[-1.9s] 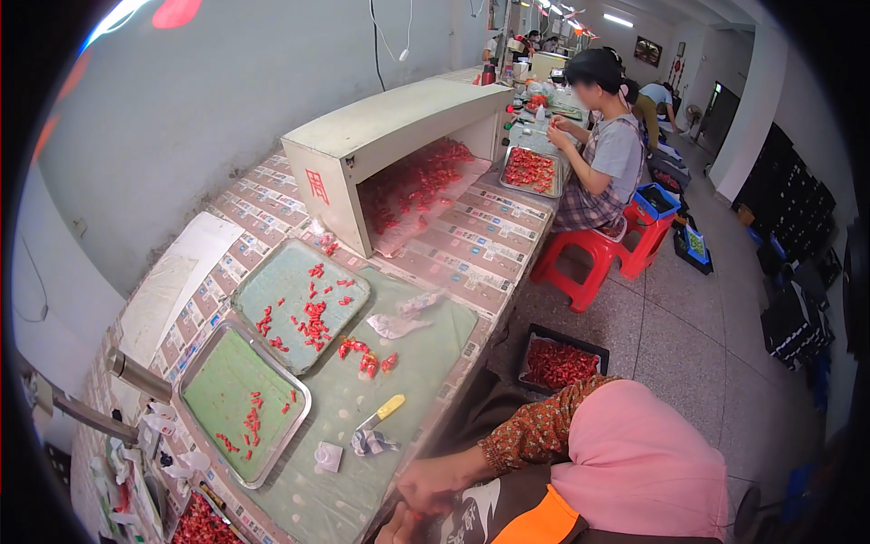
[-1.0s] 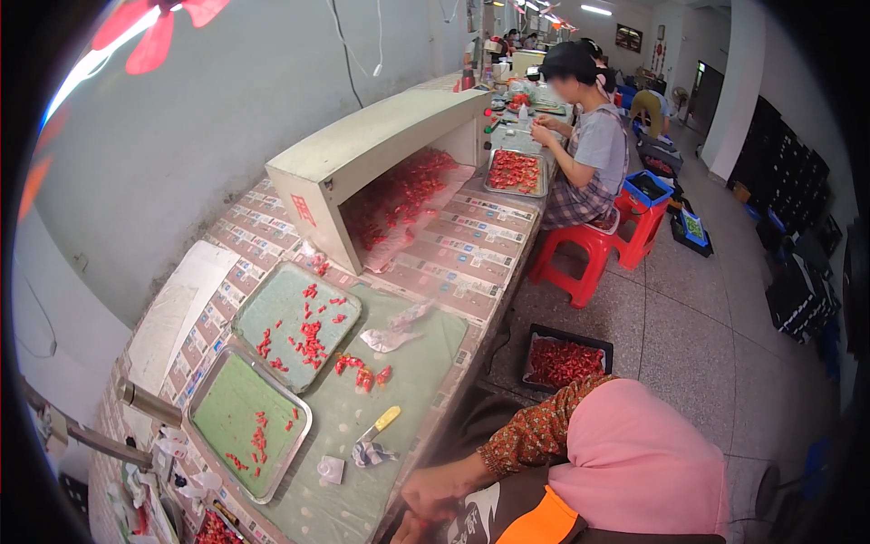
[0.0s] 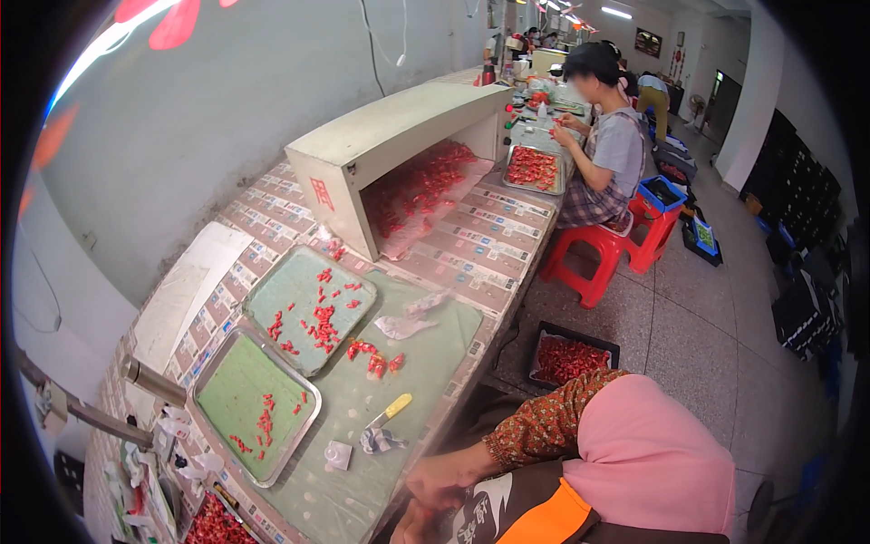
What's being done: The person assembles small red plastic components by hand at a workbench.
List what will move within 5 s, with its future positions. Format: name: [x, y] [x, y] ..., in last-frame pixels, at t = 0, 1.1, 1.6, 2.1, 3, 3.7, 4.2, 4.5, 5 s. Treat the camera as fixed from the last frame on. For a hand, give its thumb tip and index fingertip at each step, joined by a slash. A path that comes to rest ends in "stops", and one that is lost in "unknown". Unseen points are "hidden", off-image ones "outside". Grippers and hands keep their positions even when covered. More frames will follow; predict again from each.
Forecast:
red and gold plastic figurine: hidden [418, 503] [417, 508] [389, 501] [388, 498] [361, 494] [346, 498] stops
left hand: [418, 506]/[398, 497] [416, 510]/[409, 505] [418, 512]/[411, 506] [398, 507]/[384, 503] [382, 504]/[386, 503] [362, 501]/[363, 496] [340, 504]/[338, 494] [339, 506]/[338, 499] [348, 504]/[343, 498]
right hand: [432, 507]/[426, 502] [415, 500]/[415, 493] [410, 502]/[413, 494] [388, 491]/[393, 489] [393, 489]/[393, 486] [370, 483]/[369, 478] [274, 428]/[272, 426] [259, 427]/[259, 427] [247, 434]/[246, 435]

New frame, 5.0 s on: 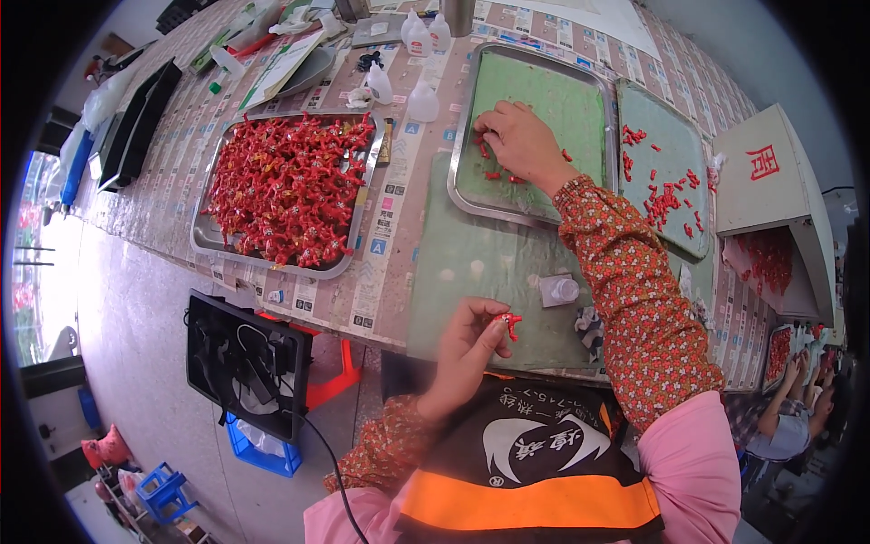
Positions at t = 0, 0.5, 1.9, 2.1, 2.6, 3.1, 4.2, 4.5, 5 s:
red and gold plastic figurine: [508, 324] [509, 325] [539, 361] [534, 357] [528, 352] [521, 343] [525, 342] [528, 343] [522, 348]
small red plastic limb piece: hidden hidden [549, 361] [549, 355] [547, 348] [562, 336] [580, 293] [580, 305] [552, 344]
left hand: [501, 325]/[501, 311] [502, 327]/[501, 314] [537, 358]/[543, 350] [537, 361]/[537, 352] [531, 359]/[529, 339] [520, 349]/[521, 331] [516, 343]/[518, 328] [519, 344]/[521, 331] [515, 344]/[526, 332]
right hand: [490, 137]/[484, 134] [510, 138]/[507, 131] [552, 366]/[556, 356] [553, 367]/[556, 356] [560, 350]/[554, 346] [569, 340]/[564, 336] [588, 300]/[590, 293] [590, 306]/[586, 305] [564, 347]/[564, 341]

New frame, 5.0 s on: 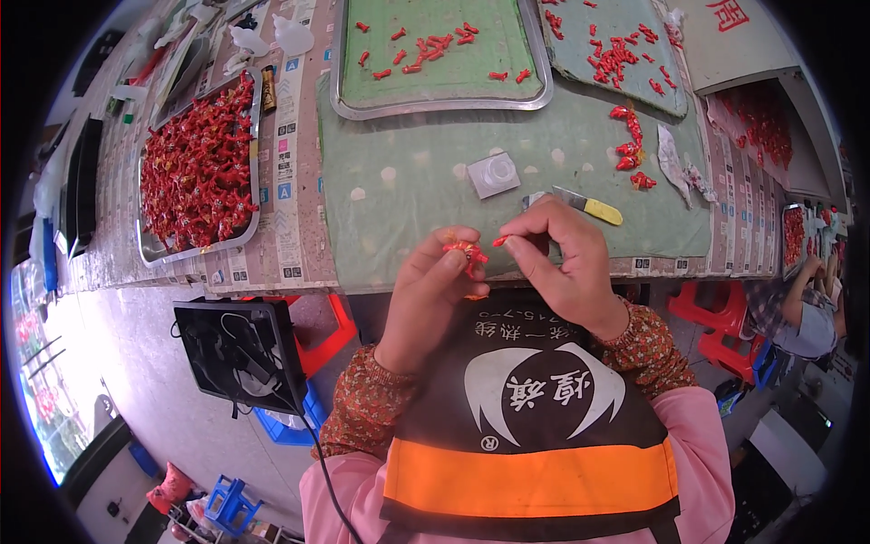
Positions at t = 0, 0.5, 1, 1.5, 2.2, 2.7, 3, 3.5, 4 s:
red and gold plastic figurine: [468, 254] [476, 260] [477, 262] [481, 265] [481, 269] stops
small red plastic limb piece: [499, 242] [492, 255] [493, 260] [497, 266] [496, 271] stops
left hand: [455, 251]/[470, 235] [466, 259]/[480, 245] [469, 262]/[480, 248] [480, 269]/[488, 254] [481, 271]/[490, 261] [484, 276]/[487, 275] stops
right hand: [517, 243]/[513, 235] [509, 257]/[513, 249] [507, 264]/[512, 254] [514, 268]/[517, 260] [514, 272]/[514, 265] [517, 278]/[519, 270] stops

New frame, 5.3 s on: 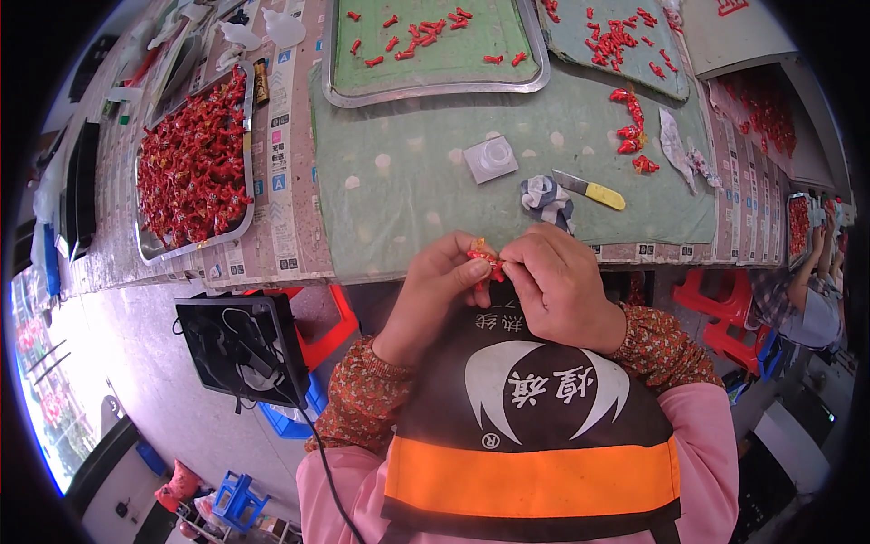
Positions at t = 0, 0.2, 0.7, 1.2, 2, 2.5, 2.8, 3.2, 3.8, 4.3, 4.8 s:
red and gold plastic figurine: [484, 258] [484, 259] [484, 259] [484, 258] [486, 259] [484, 257] [481, 259] [487, 265] [483, 277] [484, 273] [477, 262]
right hand: [514, 267]/[521, 261] [516, 262]/[519, 259] [517, 263]/[520, 259] [515, 267]/[523, 263] [515, 268]/[525, 264] [515, 262]/[521, 258] [515, 266]/[512, 255] [510, 276]/[507, 254] [510, 284]/[514, 275] [507, 284]/[511, 271] [512, 279]/[515, 269]

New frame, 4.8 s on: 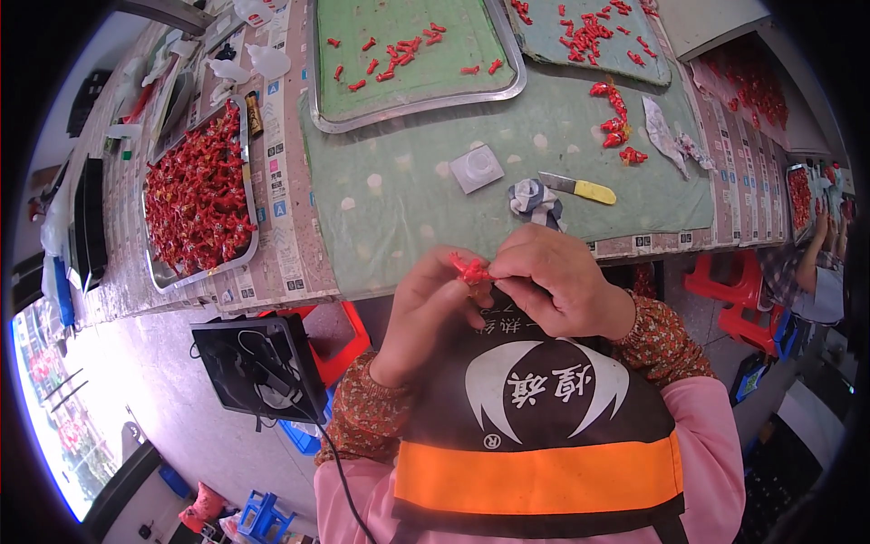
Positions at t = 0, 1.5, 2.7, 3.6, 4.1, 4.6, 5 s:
left hand: [464, 285]/[475, 259] [475, 284]/[477, 278] [479, 286]/[478, 277] unknown

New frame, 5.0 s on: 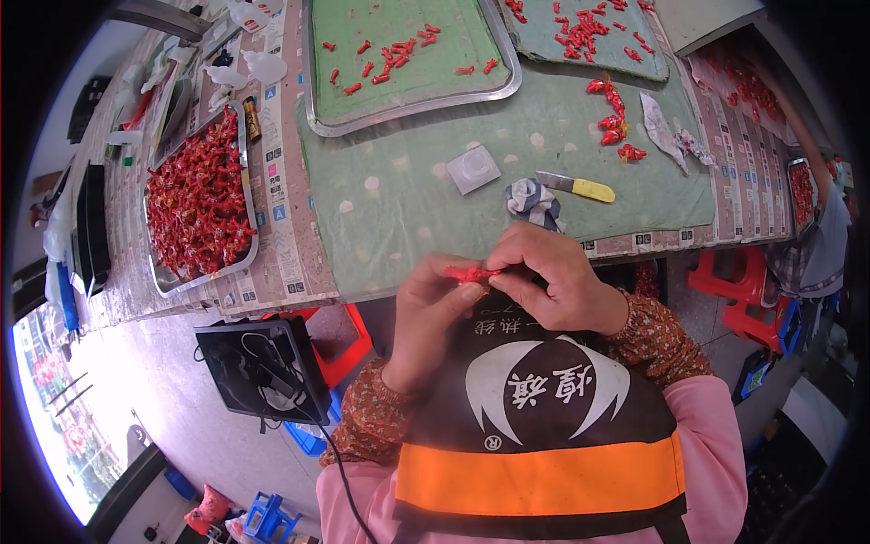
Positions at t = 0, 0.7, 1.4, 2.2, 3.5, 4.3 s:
red and gold plastic figurine: [469, 273] [477, 291] [198, 186] hidden hidden hidden
red and gold plastic figurine: [613, 101] [613, 101] [613, 101] [613, 101] hidden [431, 239]
left hand: [476, 288]/[471, 272] [472, 283]/[464, 284] [213, 176]/[204, 177] [209, 205]/[191, 200] [499, 266]/[495, 232] [435, 251]/[435, 238]
right hand: [500, 281]/[500, 267] [500, 278]/[495, 271] [533, 246]/[526, 235] [599, 88]/[599, 81] [516, 262]/[506, 244] [574, 25]/[574, 21]

